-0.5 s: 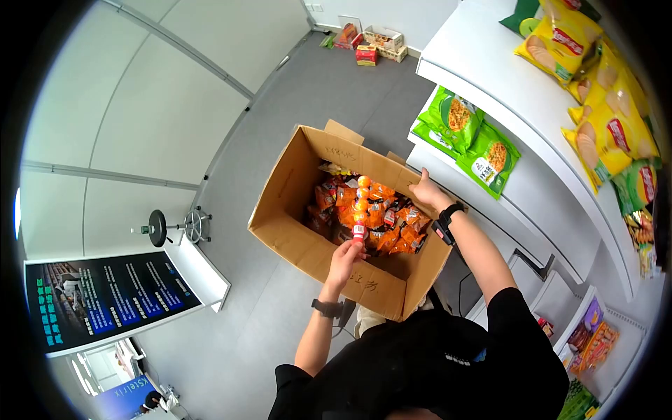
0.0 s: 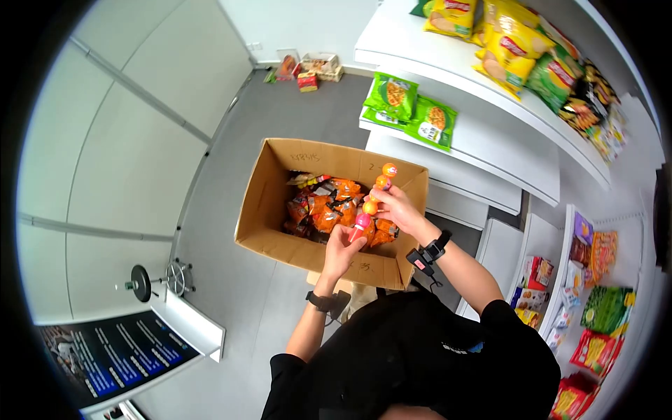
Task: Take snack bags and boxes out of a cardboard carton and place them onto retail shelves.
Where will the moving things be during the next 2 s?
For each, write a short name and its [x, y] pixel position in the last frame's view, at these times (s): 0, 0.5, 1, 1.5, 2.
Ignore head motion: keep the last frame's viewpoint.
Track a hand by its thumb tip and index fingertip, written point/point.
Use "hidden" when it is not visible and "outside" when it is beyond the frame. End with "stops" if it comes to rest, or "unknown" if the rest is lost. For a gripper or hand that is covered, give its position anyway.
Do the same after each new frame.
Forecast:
orange and pink ball-shaped candy stick: [374, 199] [433, 243] [501, 314] [516, 385] [487, 402]
left hand: [363, 238]/[354, 235] [400, 270]/[407, 272] [466, 336]/[464, 335] [489, 395]/[486, 394] [473, 404]/[473, 401]
right hand: [376, 190]/[373, 191] [444, 243]/[435, 230] [510, 318]/[502, 305] [504, 395]/[501, 385] [481, 405]/[476, 398]

